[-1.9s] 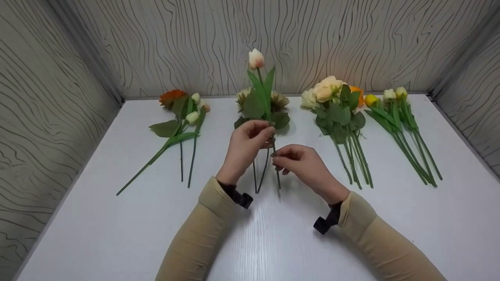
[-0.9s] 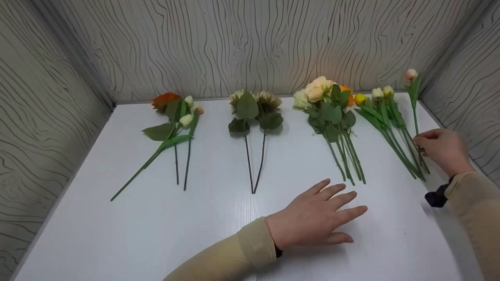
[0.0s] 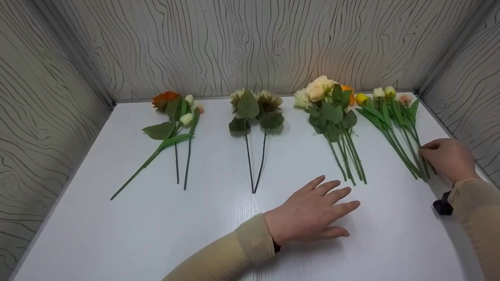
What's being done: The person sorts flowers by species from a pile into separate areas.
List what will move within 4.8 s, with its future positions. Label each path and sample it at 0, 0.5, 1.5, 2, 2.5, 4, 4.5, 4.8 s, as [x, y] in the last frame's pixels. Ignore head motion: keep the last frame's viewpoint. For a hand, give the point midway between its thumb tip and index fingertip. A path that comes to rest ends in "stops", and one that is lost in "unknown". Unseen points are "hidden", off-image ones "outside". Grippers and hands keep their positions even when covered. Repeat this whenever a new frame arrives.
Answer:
white tulip: [152, 157] [152, 157] [156, 153] [158, 147] [244, 111] [286, 105] [393, 110] [421, 125]
left hand: [359, 225] [297, 174] [154, 167] [161, 160] [250, 132] [286, 133] [352, 207] [359, 225]
right hand: [427, 158] [389, 133] [256, 189] [257, 185] [269, 163] [287, 153] [395, 139] [430, 152]

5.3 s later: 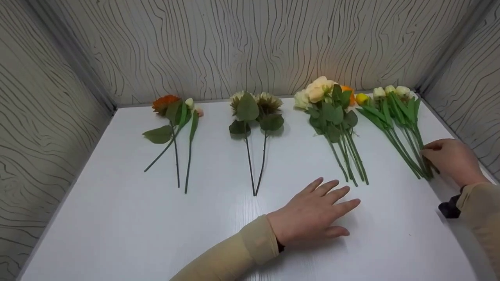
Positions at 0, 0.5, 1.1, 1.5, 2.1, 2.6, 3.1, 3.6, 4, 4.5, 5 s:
pink tulip: [190, 149] [190, 149] [190, 149] [188, 148] [200, 142] [260, 113] [258, 113] [262, 113] [336, 107] [416, 124] [414, 127]
right hand: [428, 157] [395, 138] [281, 164] [262, 179] [266, 176] [269, 168] [268, 168] [275, 158] [346, 139] [424, 151] [425, 153]

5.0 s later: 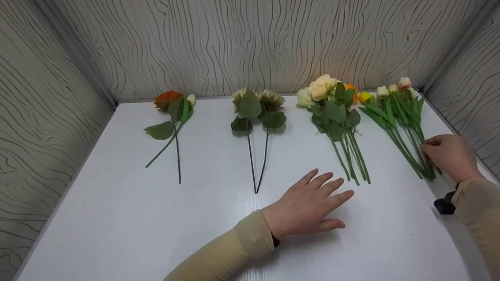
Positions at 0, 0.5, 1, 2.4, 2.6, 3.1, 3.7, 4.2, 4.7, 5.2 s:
orange sunflower: [176, 133] [176, 133] [176, 133] [208, 110] [247, 97] [262, 104] [263, 111] [257, 124] [258, 131] [258, 130]
left hand: [354, 216] [322, 180] [196, 145] [220, 134] [257, 131] [271, 131] [272, 136] [263, 143] [262, 145] [189, 147]
right hand: [428, 152] [415, 134] [294, 156] [274, 165] [274, 164] [271, 175] [271, 173] [279, 160] [279, 161] [276, 166]

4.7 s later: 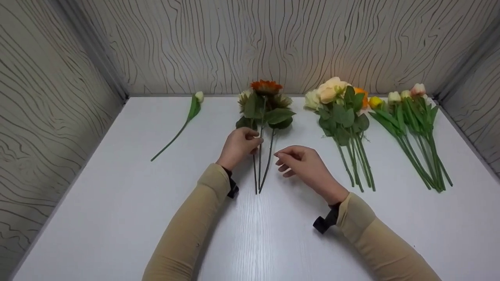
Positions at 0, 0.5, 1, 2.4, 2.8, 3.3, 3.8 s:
white tulip: [181, 130] [181, 130] [181, 132] [315, 121] [313, 122] [312, 126] [350, 120]
left hand: [266, 145] [194, 143] [170, 155] [298, 169] [297, 173] [301, 179] [326, 191]
right hand: [282, 162] [279, 167] [276, 170] [311, 135] [310, 134] [310, 138] [352, 126]

